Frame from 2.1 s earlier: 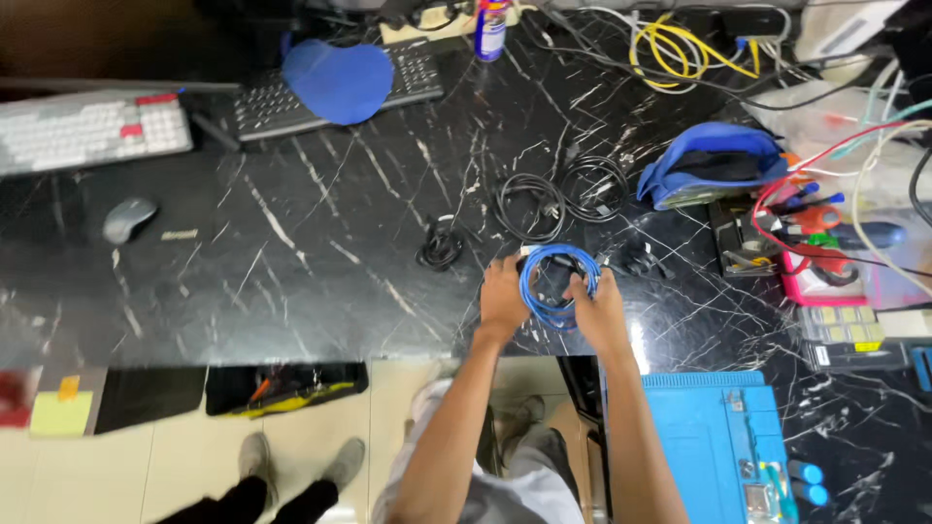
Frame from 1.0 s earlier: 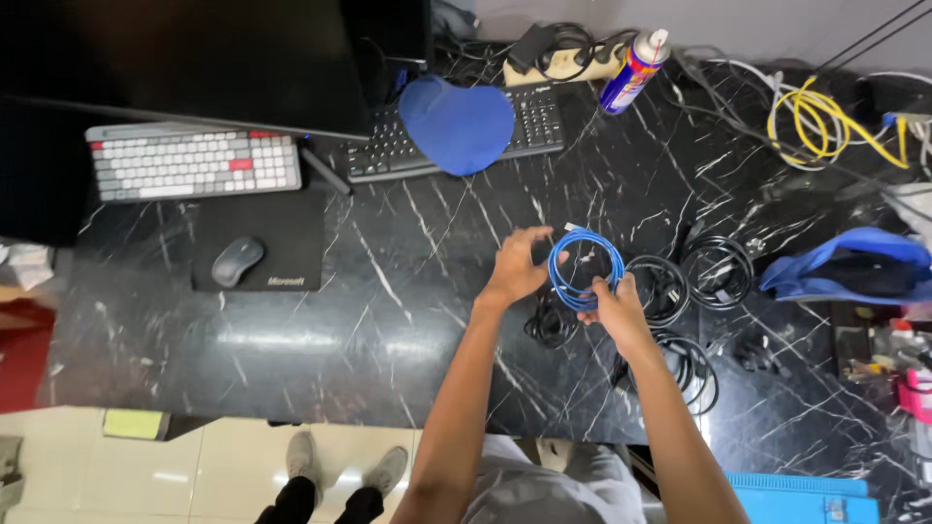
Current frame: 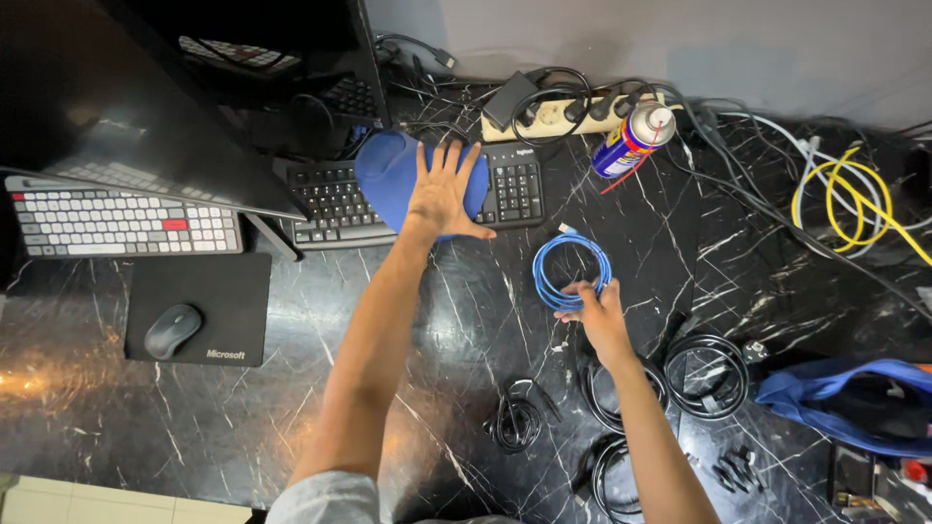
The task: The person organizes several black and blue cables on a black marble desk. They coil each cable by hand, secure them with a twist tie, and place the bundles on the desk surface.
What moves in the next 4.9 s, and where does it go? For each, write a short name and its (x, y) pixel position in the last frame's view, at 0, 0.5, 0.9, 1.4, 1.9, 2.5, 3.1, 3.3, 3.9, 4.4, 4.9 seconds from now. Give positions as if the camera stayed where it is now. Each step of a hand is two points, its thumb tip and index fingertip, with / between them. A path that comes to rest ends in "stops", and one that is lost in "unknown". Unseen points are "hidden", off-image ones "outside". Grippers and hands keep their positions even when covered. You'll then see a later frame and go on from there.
coiled blue cable: (571, 271) (581, 255) (556, 227) (570, 186) (606, 233) stops
black keyboard: (412, 195) (412, 218) stops
blue mouse pad: (419, 183) (418, 206) (411, 207) (416, 223) stops
blue spray can: (631, 143) (631, 143) (631, 143) (631, 143) (629, 146) (757, 239) (919, 362) (901, 359) outside outside outside
left hand: (491, 243)/(477, 147) (476, 275)/(484, 181) (518, 234)/(498, 176) (547, 227)/(511, 183) (619, 190)/(599, 132) (779, 276)/(766, 211) (853, 328)/(880, 326) outside/(908, 320) outside (859, 302)/(865, 304) (620, 287)/(597, 254)
right hand: (584, 283)/(590, 286) (595, 269)/(600, 269) (571, 241)/(575, 241) (581, 190)/(587, 193) (621, 235)/(633, 231) (714, 300)/(784, 258) (899, 361)/outside (885, 365)/outside outside (927, 389)/outside (647, 291)/(678, 269)

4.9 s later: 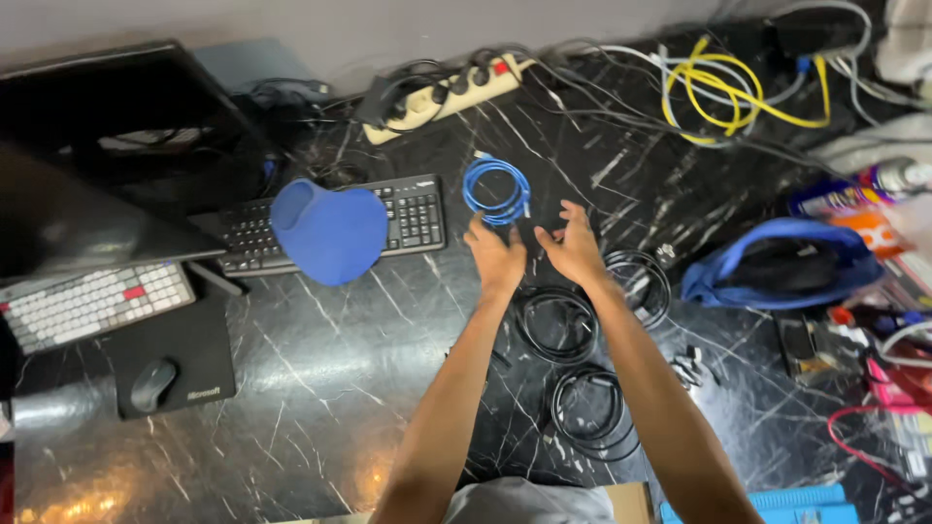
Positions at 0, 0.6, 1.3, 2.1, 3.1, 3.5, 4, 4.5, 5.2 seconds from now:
coiled blue cable: (495, 191) (495, 191) (495, 191) (495, 191) (465, 153) stops
small coiled black cable: (464, 387) (464, 387) (462, 367) (495, 266) (461, 148) stops
coiled black power cable: (558, 323) (558, 323) (558, 323) (558, 323) (558, 323) (558, 323) (558, 323) (541, 328) (497, 331)
left hand: (516, 234)/(485, 211) (477, 248)/(464, 221) (478, 388)/(443, 362) (485, 273)/(468, 229) (452, 154)/(436, 149) (446, 147)/(430, 139) (554, 310)/(543, 266) (520, 303)/(523, 298) (471, 331)/(455, 325)
right hand: (538, 230)/(564, 203) (492, 217)/(509, 189) (453, 359)/(474, 357) (482, 278)/(492, 263) (464, 152)/(486, 130) (464, 154)/(477, 132) (555, 253)/(574, 229) (622, 369)/(630, 355) (636, 295)/(672, 286)

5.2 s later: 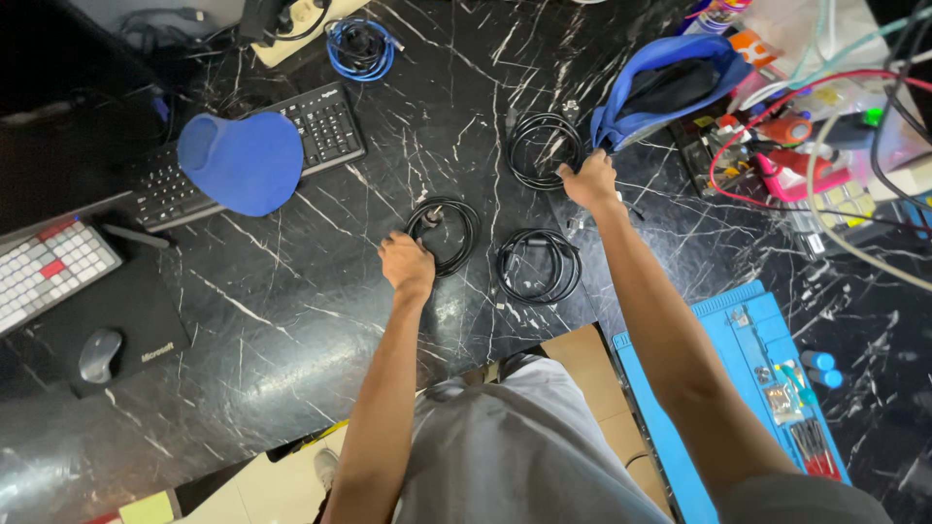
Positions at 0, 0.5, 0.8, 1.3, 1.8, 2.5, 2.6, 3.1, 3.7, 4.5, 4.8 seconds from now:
coiled black power cable: (441, 236) (473, 200) (473, 153) (545, 156) (530, 164) (474, 46) (468, 39) (456, 33) (450, 28) stops
coiled black power cable: (546, 151) (539, 163) (537, 164) (552, 160) (535, 169) (477, 51) (472, 44) (459, 38) (453, 33) stops
coiled black power cable: (539, 266) (539, 266) (539, 266) (539, 266) (539, 266) (539, 266) (539, 266) (539, 266) (539, 266) (530, 287) (514, 287)
left hand: (416, 243)/(399, 241) (431, 220)/(418, 208) (460, 178)/(459, 179) (513, 161)/(500, 148) (513, 177)/(488, 170) (458, 82)/(425, 45) (452, 73)/(420, 35) (437, 65)/(406, 30) (486, 190)/(469, 173) (502, 290)/(491, 269) (491, 278)/(482, 264)
right hand: (562, 169)/(594, 155) (559, 175)/(575, 156) (554, 154)/(563, 158) (595, 112)/(568, 148) (544, 178)/(564, 162) (485, 59)/(505, 55) (482, 48)/(504, 43) (466, 40)/(490, 36) (492, 129)/(504, 134) (546, 280)/(562, 268) (535, 279)/(545, 275)

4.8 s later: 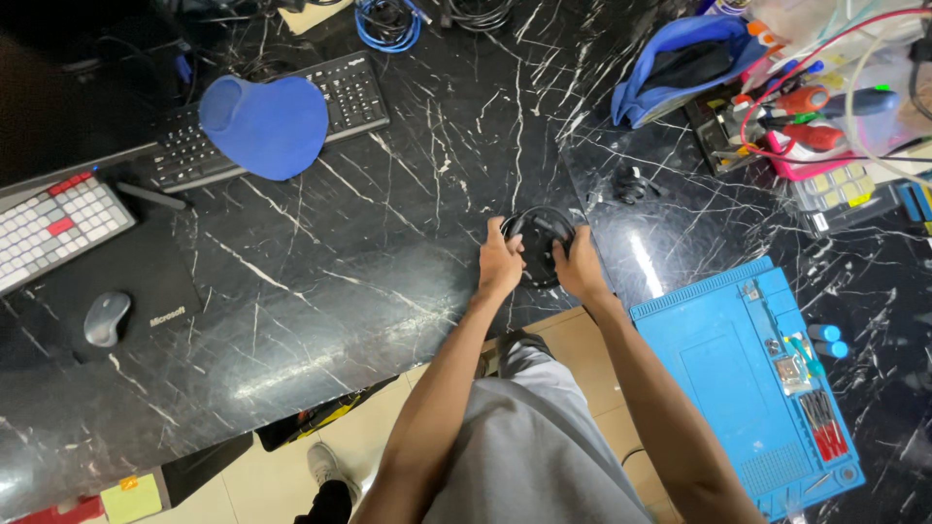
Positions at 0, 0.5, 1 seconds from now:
coiled black power cable: (539, 247) (523, 201) (510, 158)
left hand: (517, 238)/(507, 225) (482, 158)/(499, 171) (497, 120)/(479, 127)
right hand: (558, 242)/(568, 238) (553, 184)/(538, 193) (514, 152)/(513, 160)

